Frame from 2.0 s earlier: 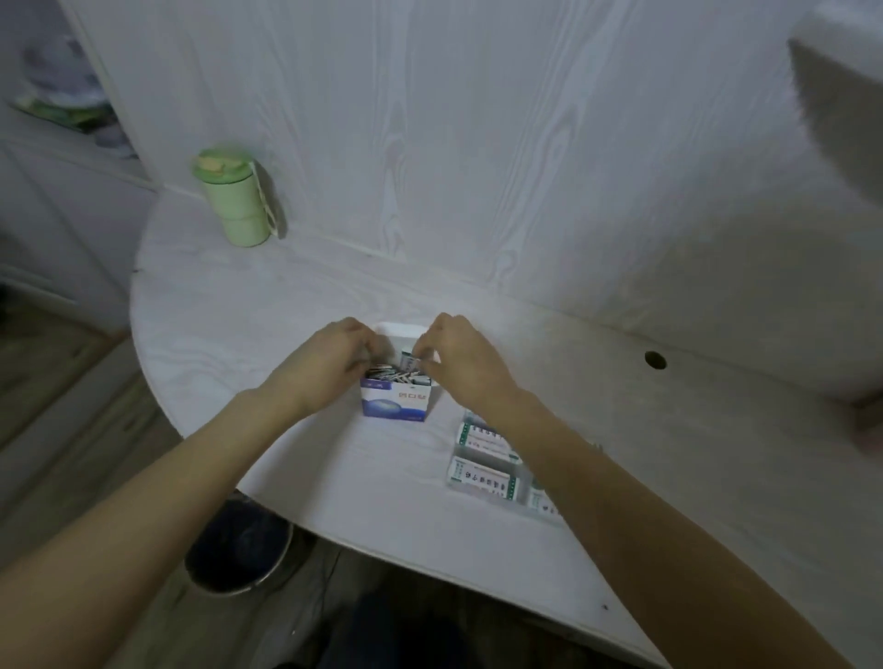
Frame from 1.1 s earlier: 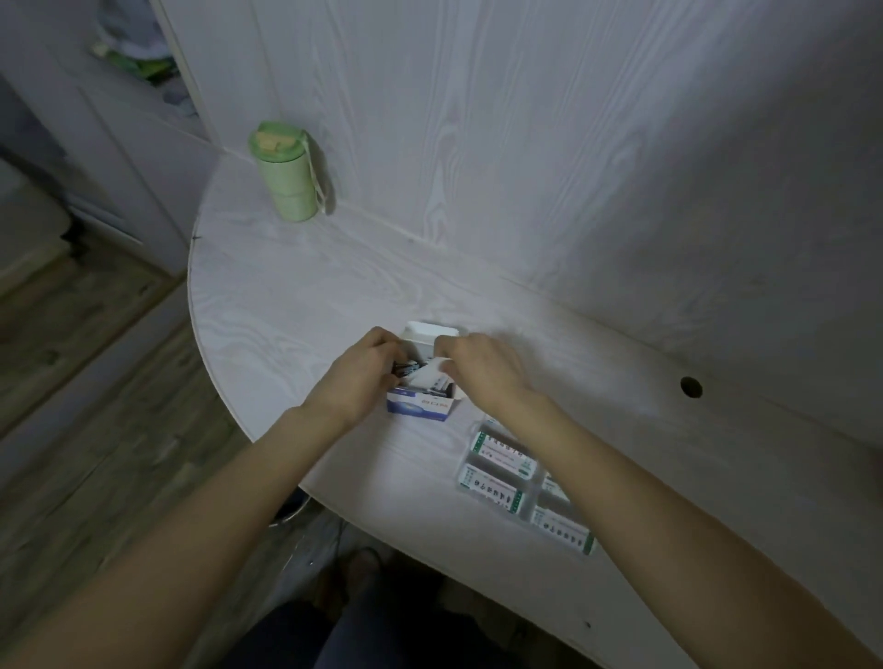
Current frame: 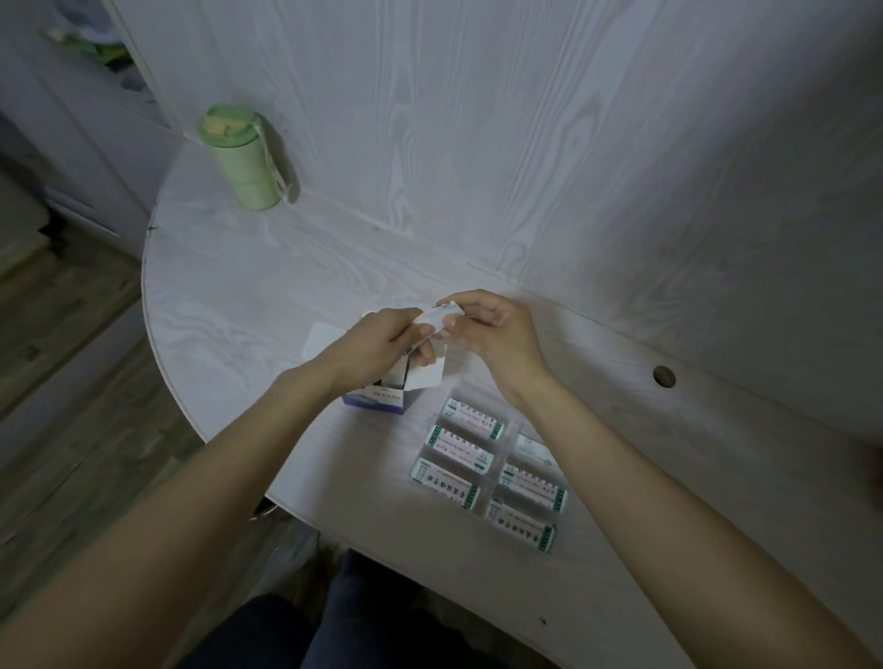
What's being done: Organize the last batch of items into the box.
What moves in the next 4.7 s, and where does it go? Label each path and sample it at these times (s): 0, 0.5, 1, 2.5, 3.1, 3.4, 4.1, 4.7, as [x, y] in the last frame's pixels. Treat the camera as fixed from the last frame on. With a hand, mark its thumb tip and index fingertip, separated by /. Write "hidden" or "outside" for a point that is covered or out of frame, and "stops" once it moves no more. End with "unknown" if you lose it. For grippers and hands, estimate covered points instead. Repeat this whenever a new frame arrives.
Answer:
small stack of green-white bandage packets: [435, 321] [383, 276] [384, 286] [422, 325] [431, 327] [444, 337] [446, 349] [440, 356]
green-white bandage packet: hidden [391, 345] [438, 347] [460, 412] [458, 411] [478, 421] [478, 421] hidden
green-white bandage packet: hidden hidden hidden hidden hidden hidden [482, 377] [479, 410]
left hand: [431, 321]/[435, 349] [381, 286]/[403, 289] [384, 296]/[406, 296] [420, 333]/[441, 334] [431, 335]/[451, 336] [443, 348]/[460, 352] [439, 349]/[455, 365] [432, 355]/[449, 364]
right hand: [445, 323]/[440, 307] [386, 363]/[387, 349] [455, 341]/[440, 338] [465, 401]/[479, 416] [464, 397]/[478, 418] [480, 373]/[488, 406] [507, 371]/[502, 370] [495, 401]/[495, 393]

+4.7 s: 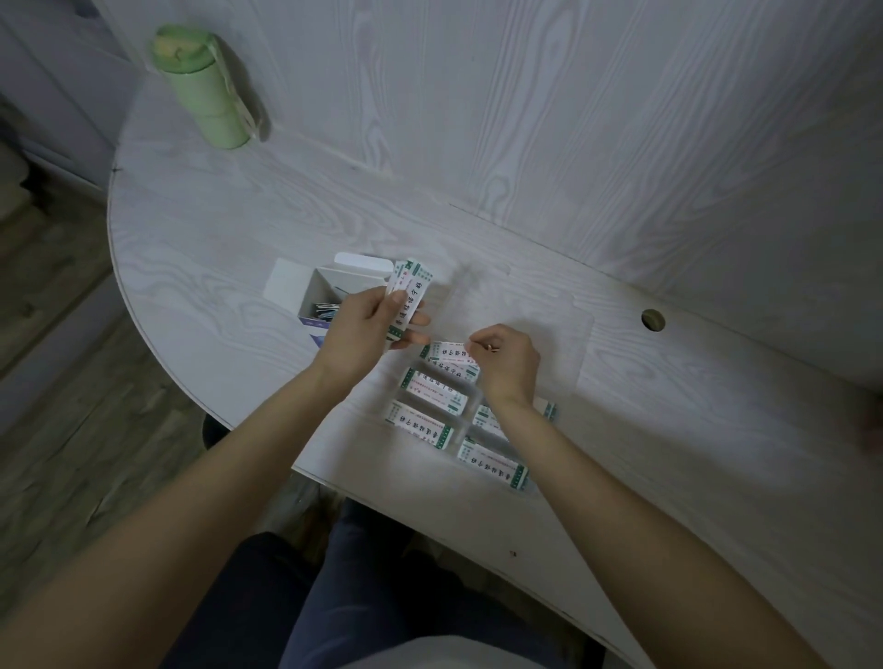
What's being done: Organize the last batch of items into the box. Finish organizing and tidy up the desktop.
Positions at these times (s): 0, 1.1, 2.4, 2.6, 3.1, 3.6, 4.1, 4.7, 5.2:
small stack of green-white bandage packets: [406, 292] [410, 280] [393, 295] [396, 294] [407, 294] [404, 275] [396, 285] [421, 315] [416, 317]
green-white bandage packet: hidden [438, 318] [441, 356] [437, 355] [451, 360] [451, 360] hidden hidden hidden
green-white bandage packet: hidden hidden [408, 311] [411, 309] [422, 314] [453, 329] [441, 358] [458, 363] [458, 363]
green-white bandage packet: hidden hidden hidden hidden hidden hidden hidden [424, 331] [456, 322]
left hand: [396, 291]/[416, 302] [424, 294]/[431, 292] [401, 302]/[407, 295] [406, 299]/[410, 294] [419, 305]/[420, 298] [411, 279]/[423, 286] [405, 289]/[415, 294] [423, 306]/[443, 320] [429, 303]/[439, 324]
right hand: [470, 343]/[470, 335] [446, 307]/[448, 280] [459, 347]/[462, 345] [450, 349]/[457, 348] [463, 290]/[450, 293] [468, 336]/[470, 317] [459, 353]/[458, 350] [437, 316]/[440, 301] [473, 316]/[468, 305]

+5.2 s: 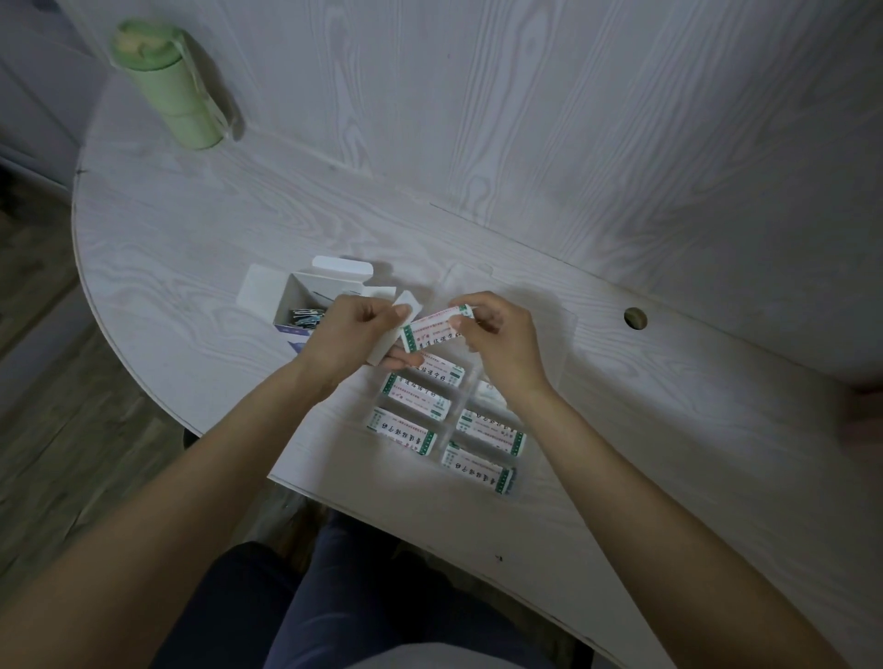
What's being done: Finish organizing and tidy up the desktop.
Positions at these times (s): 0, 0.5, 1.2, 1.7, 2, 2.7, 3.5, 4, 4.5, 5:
small stack of green-white bandage packets: [395, 323] [382, 296] [421, 337] [448, 362] [441, 369] stops
green-white bandage packet: [436, 327] [432, 356] [440, 369] hidden hidden hidden hidden hidden hidden hidden
left hand: [408, 308]/[419, 329] [386, 283]/[402, 297] [431, 329]/[422, 356] [434, 366]/[441, 332] [401, 360]/[434, 332] [412, 357]/[431, 342] [327, 320]/[341, 301] [280, 334]/[275, 261] [276, 324]/[277, 258] [301, 299]/[287, 244]
right hand: [454, 320]/[448, 309] [452, 344]/[448, 342] [440, 320]/[434, 320] [470, 354]/[464, 342] [466, 363]/[460, 357] [458, 364]/[460, 364] [410, 304]/[400, 297] [300, 305]/[304, 305] [310, 293]/[308, 306] [315, 240]/[316, 242]

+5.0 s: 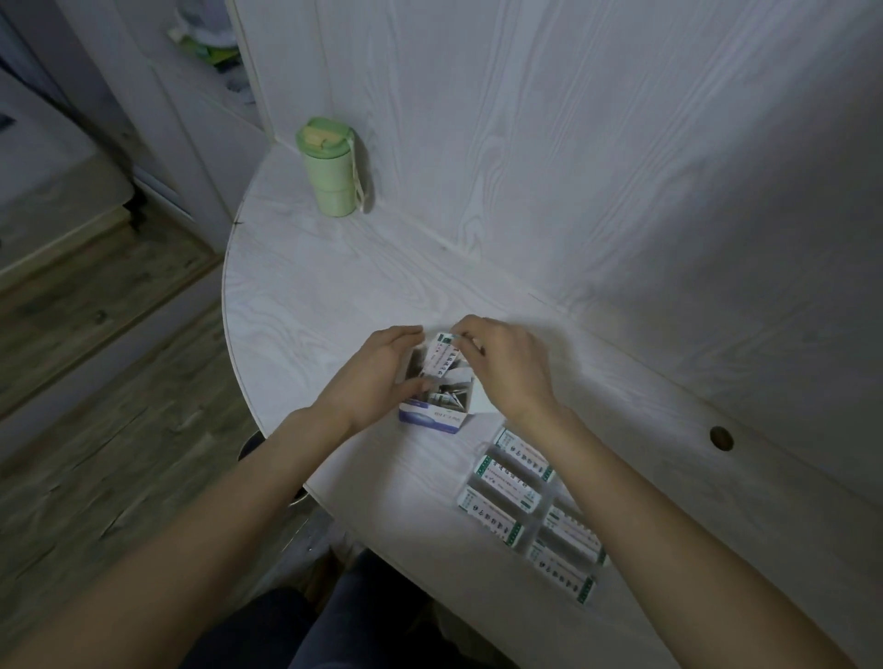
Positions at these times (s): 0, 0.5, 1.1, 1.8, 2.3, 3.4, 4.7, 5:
fanned bunch of green-white bandage packets: [441, 356] [518, 345] [554, 403] [549, 397] [540, 398] [493, 386] [521, 391] [514, 387]
green-white bandage packet: hidden hidden hidden [562, 440] [571, 434] [518, 450] [529, 458] [529, 458]
left hand: [429, 378]/[422, 326] [517, 372]/[518, 361] [581, 414]/[586, 418] [568, 426]/[566, 410] [553, 428]/[553, 403] [500, 411]/[498, 395] [535, 400]/[539, 400] [529, 407]/[526, 395]
right hand: [457, 332]/[453, 331] [545, 342]/[536, 332] [568, 420]/[570, 398] [582, 442]/[591, 408] [594, 429]/[602, 425] [538, 449]/[534, 441] [542, 414]/[545, 405] [556, 421]/[552, 407]

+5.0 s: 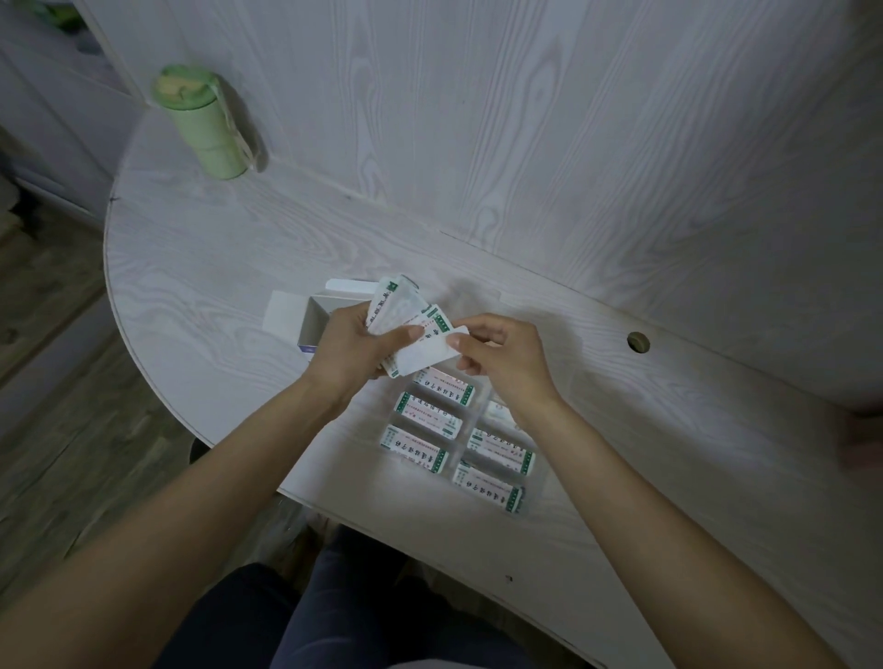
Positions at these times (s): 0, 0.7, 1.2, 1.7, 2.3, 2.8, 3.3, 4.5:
fanned bunch of green-white bandage packets: [403, 312] [443, 357] [459, 386] [463, 390] [474, 398] [477, 401] [467, 395] [472, 404]
green-white bandage packet: [429, 352] [493, 428] [487, 484] [479, 485] [494, 496] [494, 496] [494, 496] hidden
green-white bandage packet: hidden [451, 378] [464, 404] [466, 409] [489, 431] [484, 433] [488, 434] [478, 479]
left hand: [422, 330]/[416, 318] [455, 367]/[449, 353] [470, 393]/[467, 383] [475, 398]/[472, 391] [488, 420]/[490, 413] [498, 423]/[494, 421] [478, 431]/[475, 412] [477, 429]/[475, 414]
right hand: [452, 340]/[448, 327] [496, 417]/[499, 407] [495, 471]/[491, 471] [500, 469]/[496, 473] [510, 429]/[513, 413] [504, 424]/[511, 427] [507, 432]/[502, 422] [503, 472]/[498, 465]

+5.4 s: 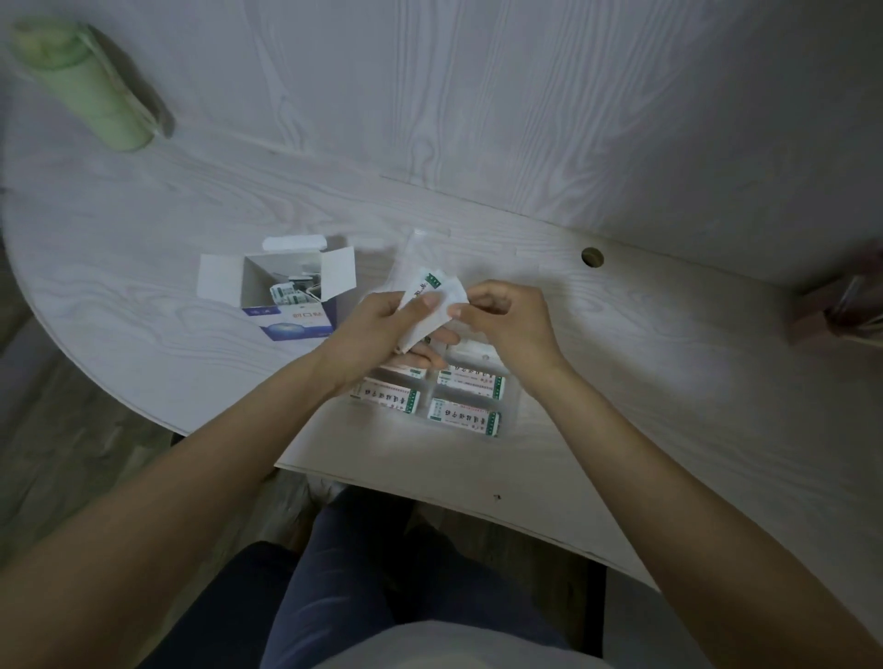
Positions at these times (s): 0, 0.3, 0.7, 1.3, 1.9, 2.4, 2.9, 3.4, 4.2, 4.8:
fanned bunch of green-white bandage packets: [422, 290] [402, 276] [404, 276] [372, 260] [331, 280] [341, 313] [387, 334] [396, 339] [390, 342] [372, 327]
green-white bandage packet: [404, 325] [404, 325] [404, 325] [404, 325] [404, 325] [385, 327] [423, 316] [424, 313] [412, 323] [427, 296]
green-white bandage packet: [433, 314] [431, 299] [453, 295] [439, 303] [394, 352] [391, 358] [403, 363] [407, 362] [401, 361] [399, 361]
left hand: [440, 299]/[452, 314] [414, 288]/[421, 296] [419, 295]/[427, 293] [380, 269]/[388, 268] [341, 287]/[353, 293] [337, 326]/[345, 341] [391, 362]/[388, 336] [391, 356]/[392, 346] [381, 353]/[386, 343] [376, 340]/[377, 332]
right hand: [449, 310]/[449, 302] [454, 301]/[464, 303] [470, 291]/[466, 289] [451, 309]/[452, 296] [406, 345]/[401, 338] [408, 337]/[411, 337] [450, 324]/[437, 296] [423, 354]/[424, 345] [421, 355]/[425, 353] [447, 337]/[431, 325]

